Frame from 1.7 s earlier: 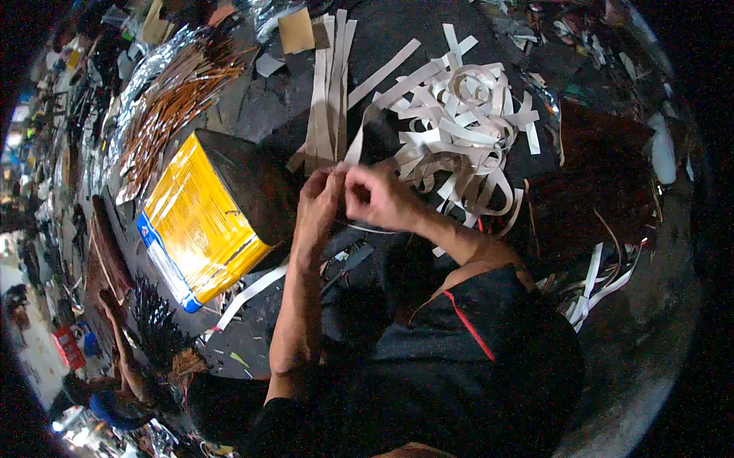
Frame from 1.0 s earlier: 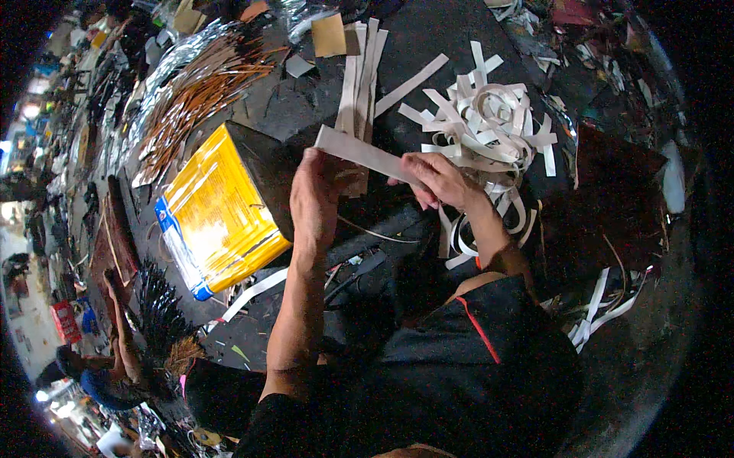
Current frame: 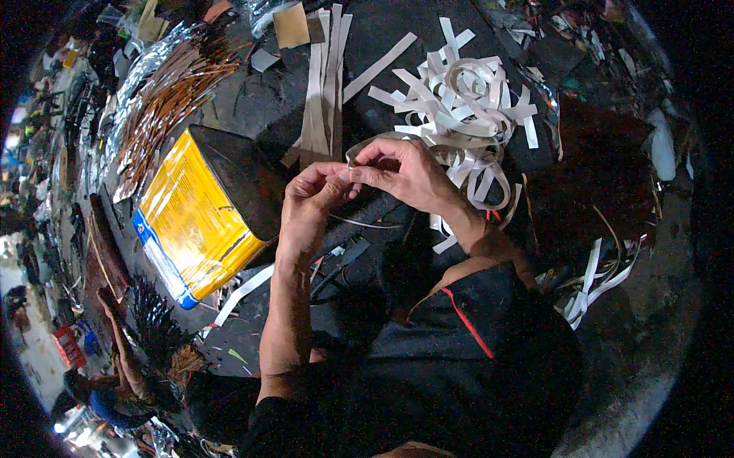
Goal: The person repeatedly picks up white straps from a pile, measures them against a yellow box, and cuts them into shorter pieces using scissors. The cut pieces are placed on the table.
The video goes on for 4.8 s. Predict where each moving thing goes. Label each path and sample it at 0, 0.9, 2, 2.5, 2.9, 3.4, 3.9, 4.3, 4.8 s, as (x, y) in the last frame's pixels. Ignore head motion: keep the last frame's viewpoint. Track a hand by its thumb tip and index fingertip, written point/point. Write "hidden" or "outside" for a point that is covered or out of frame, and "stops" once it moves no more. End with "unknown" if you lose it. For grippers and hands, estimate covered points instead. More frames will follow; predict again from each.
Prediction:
white strap: (384, 136) (281, 113) (508, 29) hidden hidden hidden hidden hidden hidden
white strap: hidden hidden hidden (314, 96) (312, 106) (358, 84) (347, 108) (335, 117) (304, 160)
left hand: (345, 174)/(350, 171) (26, 304)/(27, 306) outside (353, 166)/(347, 160) (321, 171)/(312, 175) (336, 167)/(343, 164) (348, 169)/(348, 165) (344, 180)/(338, 170) (89, 273)/(85, 270)
right hand: (359, 173)/(363, 168) (485, 101)/(494, 102) (563, 100)/(565, 92) (477, 112)/(482, 97) (362, 172)/(359, 163) (366, 121)/(356, 120) (357, 166)/(370, 153) (385, 146)/(387, 145) (504, 99)/(511, 101)

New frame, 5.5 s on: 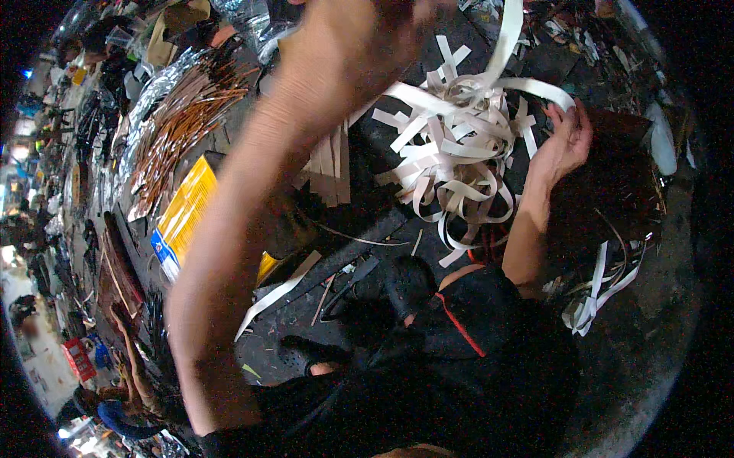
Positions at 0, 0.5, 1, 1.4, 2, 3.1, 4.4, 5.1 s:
white strap: (516, 84) (454, 95) hidden hidden hidden hidden hidden hidden
white strap: (320, 123) (318, 128) (398, 164) (379, 152) (397, 160) (376, 140) (459, 111) hidden
white strap: hidden hidden hidden hidden hidden hidden (333, 124) (320, 116)
left hand: (386, 41)/(384, 24) (324, 201)/(312, 203) (406, 240)/(408, 231) (299, 163)/(304, 165) (361, 199)/(356, 185) (356, 200)/(361, 199) (193, 90)/(200, 52) (326, 172)/(319, 173)
right hand: (566, 105)/(568, 95) (463, 122)/(465, 107) (380, 128)/(369, 138) (431, 156)/(431, 153) (410, 147)/(404, 140) (367, 198)/(366, 191) (507, 87)/(503, 78) (463, 128)/(463, 115)

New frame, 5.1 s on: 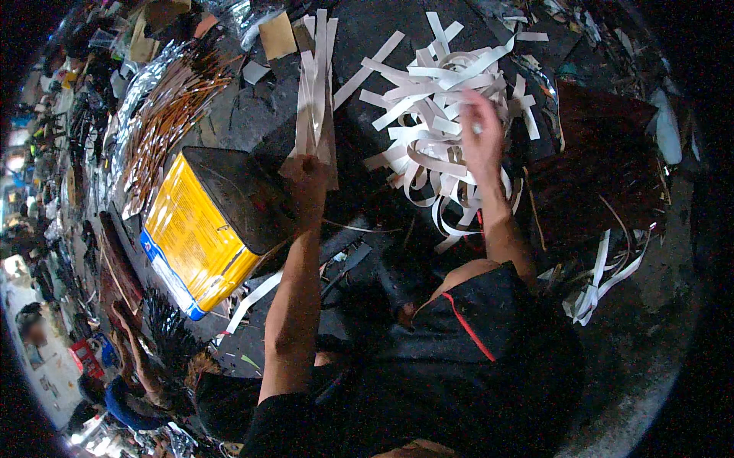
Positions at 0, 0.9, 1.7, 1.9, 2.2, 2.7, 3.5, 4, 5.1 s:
white strap: (313, 97) (338, 102) (296, 151) (423, 105) (437, 63) (448, 61) (445, 60) hidden hidden
white strap: hidden hidden (291, 117) (291, 117) (291, 117) (307, 103) (305, 94) (347, 93) (296, 129)
left hand: (319, 155)/(312, 156) (341, 181)/(334, 161) (96, 277)/(93, 282) (90, 240)/(86, 246) (193, 34)/(179, 38) (329, 165)/(317, 161) (319, 156)/(315, 155) (333, 169)/(337, 163) (105, 232)/(97, 236)
right hand: (462, 109)/(463, 96) (354, 172)/(356, 166) (507, 92)/(518, 94) (527, 92)/(535, 94) (518, 57)/(520, 48) (485, 99)/(496, 83) (367, 163)/(362, 152) (350, 163)/(348, 156) (480, 96)/(490, 97)

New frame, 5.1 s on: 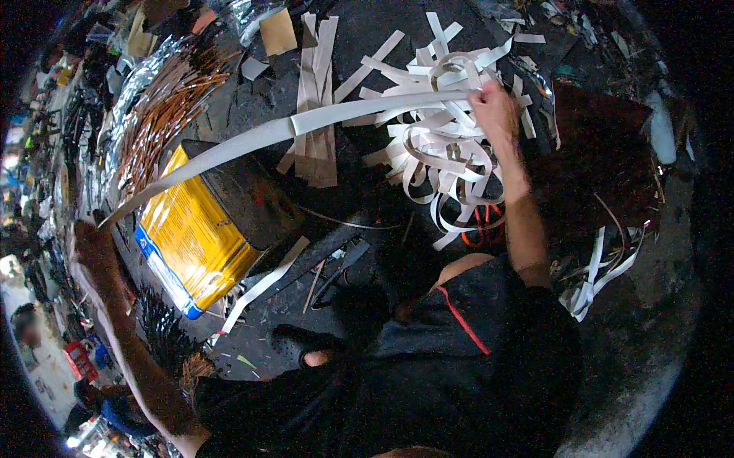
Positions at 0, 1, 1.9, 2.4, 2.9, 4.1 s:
white strap: (294, 126) (462, 118) (462, 118) (462, 118) hidden hidden
white strap: (317, 92) (317, 92) (337, 93) (330, 103) (274, 161) hidden
left hand: (98, 235)/(90, 239) (351, 101)/(341, 77) (323, 170)/(326, 169) (327, 176)/(318, 174) (81, 263)/(74, 269) (311, 165)/(299, 159)
right hand: (474, 94)/(483, 95) (536, 91)/(553, 82) (342, 164)/(342, 156) (350, 166)/(352, 154) (486, 103)/(494, 102) (446, 117)/(450, 99)

